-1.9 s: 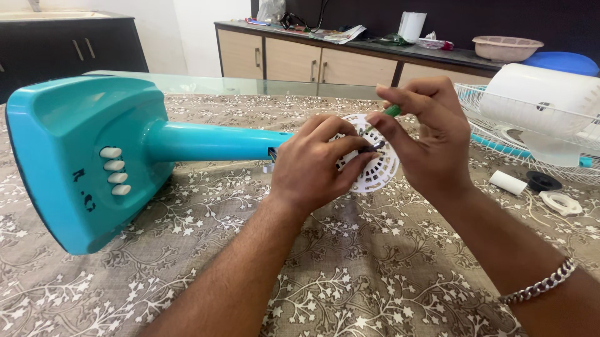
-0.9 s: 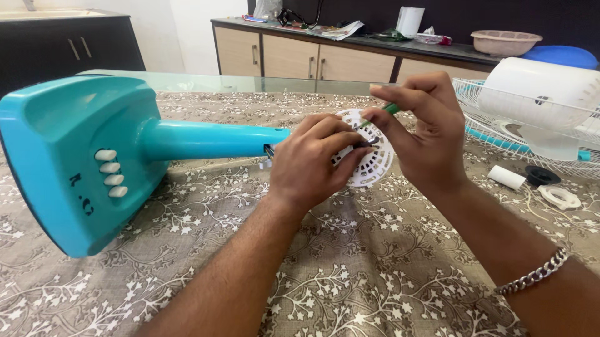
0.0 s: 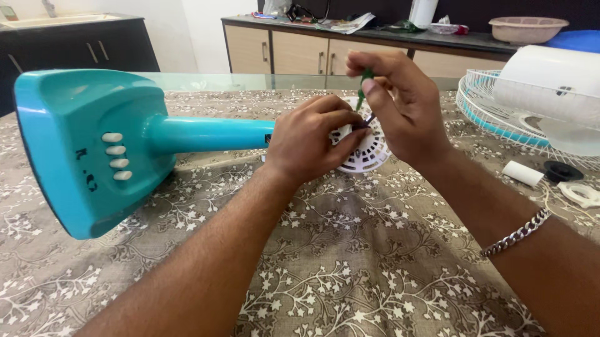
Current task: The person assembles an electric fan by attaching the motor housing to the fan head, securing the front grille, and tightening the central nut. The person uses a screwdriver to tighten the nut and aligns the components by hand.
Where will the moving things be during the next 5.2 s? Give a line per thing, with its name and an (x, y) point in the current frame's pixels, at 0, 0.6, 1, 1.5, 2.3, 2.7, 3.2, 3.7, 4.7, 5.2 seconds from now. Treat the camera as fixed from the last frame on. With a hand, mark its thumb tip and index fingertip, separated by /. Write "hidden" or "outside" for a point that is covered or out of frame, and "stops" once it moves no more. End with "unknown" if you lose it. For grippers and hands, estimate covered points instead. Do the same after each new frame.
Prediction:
green screwdriver: (363, 91) (375, 84) (366, 92) (375, 89) (370, 92) (372, 90) (434, 78) (410, 115) (401, 117) (398, 120)
right hand: (365, 84)/(357, 59) (376, 72)/(380, 45) (370, 88)/(367, 63) (379, 96)/(383, 66) (366, 95)/(376, 67) (368, 95)/(378, 69) (433, 80)/(435, 62) (412, 120)/(411, 104) (405, 126)/(421, 84) (402, 125)/(411, 94)

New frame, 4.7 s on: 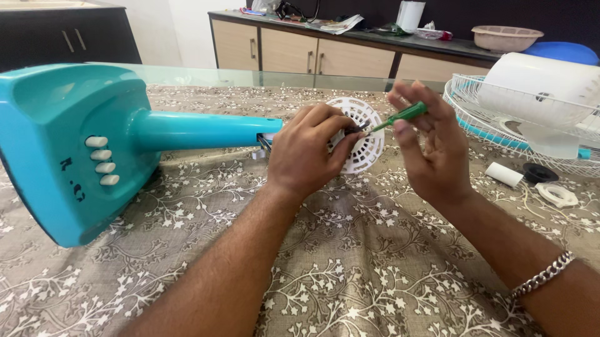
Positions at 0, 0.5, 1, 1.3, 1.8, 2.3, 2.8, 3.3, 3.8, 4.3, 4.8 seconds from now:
right hand: (398, 127)/(414, 86) (395, 126)/(403, 96) (407, 123)/(417, 88) (401, 124)/(409, 87) (402, 126)/(409, 89) (397, 126)/(405, 97) (393, 125)/(404, 85) (396, 131)/(406, 93) (399, 129)/(406, 92) (393, 125)/(407, 107) (392, 137)/(397, 112)

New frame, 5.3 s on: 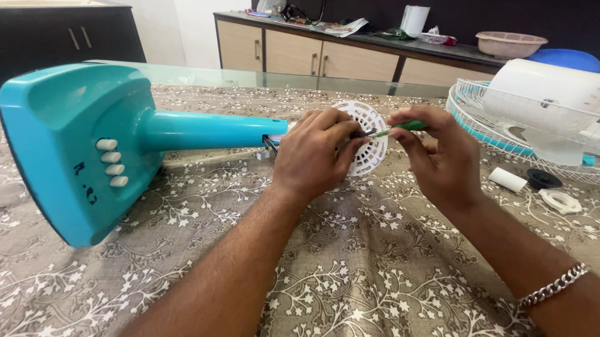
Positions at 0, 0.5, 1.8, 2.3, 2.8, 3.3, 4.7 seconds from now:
green screwdriver: (396, 129) (393, 130) (395, 139) (393, 141) (389, 142) (383, 142) (377, 143)
right hand: (398, 135)/(408, 111) (397, 133)/(408, 116) (401, 146)/(416, 120) (396, 150)/(410, 123) (394, 153)/(406, 117) (394, 150)/(400, 117) (381, 154)/(379, 128)

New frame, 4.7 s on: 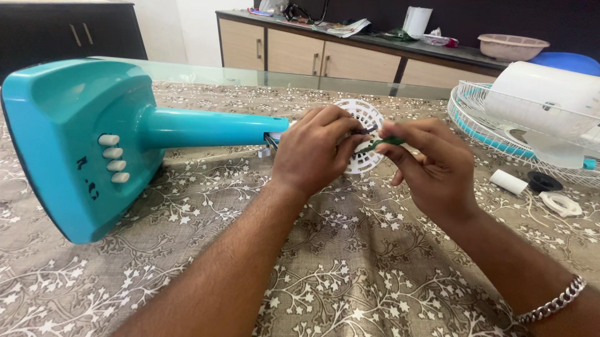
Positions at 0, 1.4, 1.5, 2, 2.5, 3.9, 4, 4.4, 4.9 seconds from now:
green screwdriver: (380, 143) (383, 146) (385, 149) (386, 148) (382, 145) (367, 156) (367, 155) (376, 148) (382, 148)
right hand: (384, 154)/(383, 128) (382, 156)/(386, 125) (383, 158)/(390, 117) (388, 152)/(393, 112) (385, 151)/(391, 112) (371, 168)/(362, 145) (369, 162)/(361, 144) (372, 156)/(385, 136) (378, 154)/(387, 133)

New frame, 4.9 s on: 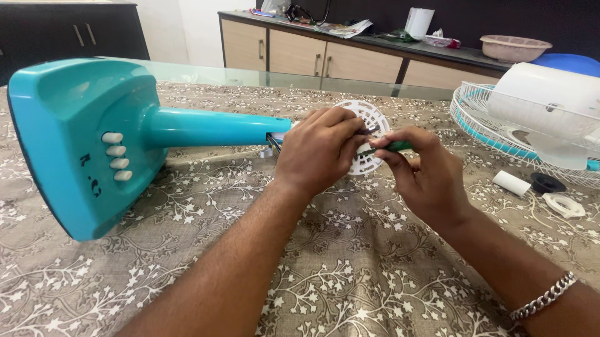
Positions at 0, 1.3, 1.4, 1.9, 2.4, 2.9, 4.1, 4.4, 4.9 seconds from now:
green screwdriver: (384, 148) (378, 152) (377, 151) (385, 152) (385, 149) (379, 152) (377, 156) (378, 152) (413, 144)
right hand: (380, 154)/(389, 134) (378, 162)/(382, 141) (378, 161)/(381, 139) (376, 162)/(391, 140) (373, 159)/(394, 136) (377, 160)/(386, 135) (373, 166)/(379, 142) (368, 156)/(384, 140) (390, 143)/(407, 118)

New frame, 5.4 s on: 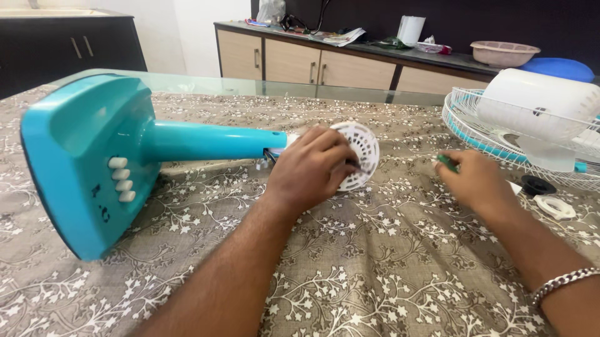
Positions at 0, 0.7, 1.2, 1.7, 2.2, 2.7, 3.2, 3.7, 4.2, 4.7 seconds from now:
green screwdriver: (450, 165) (440, 178) (452, 191) stops
teal table fan body with motor: (161, 141) (165, 135) (169, 138) (172, 135) (171, 136) (170, 137) (164, 137) (165, 139) (157, 134) (149, 111)
white plastic motor housing: (536, 105) (536, 105) (536, 105) (535, 107) (545, 71) (441, 103) (438, 134) (443, 135) (428, 133) (421, 127)
left hand: (358, 168)/(353, 159) (349, 158)/(334, 149) (335, 142)/(323, 131) (336, 139)/(324, 132) (333, 140)/(322, 134) (331, 139)/(321, 137) (262, 128)/(259, 139) (272, 124)/(288, 149) (277, 121)/(287, 135) (261, 115)/(281, 122)
right hand: (438, 168)/(444, 159) (418, 175)/(433, 170) (476, 128)/(493, 128) (527, 105)/(572, 76) (539, 94)/(585, 59) (440, 135)/(469, 83) (437, 142)/(472, 105) (443, 138)/(492, 132) (436, 171)/(467, 115) (458, 108)/(439, 114)

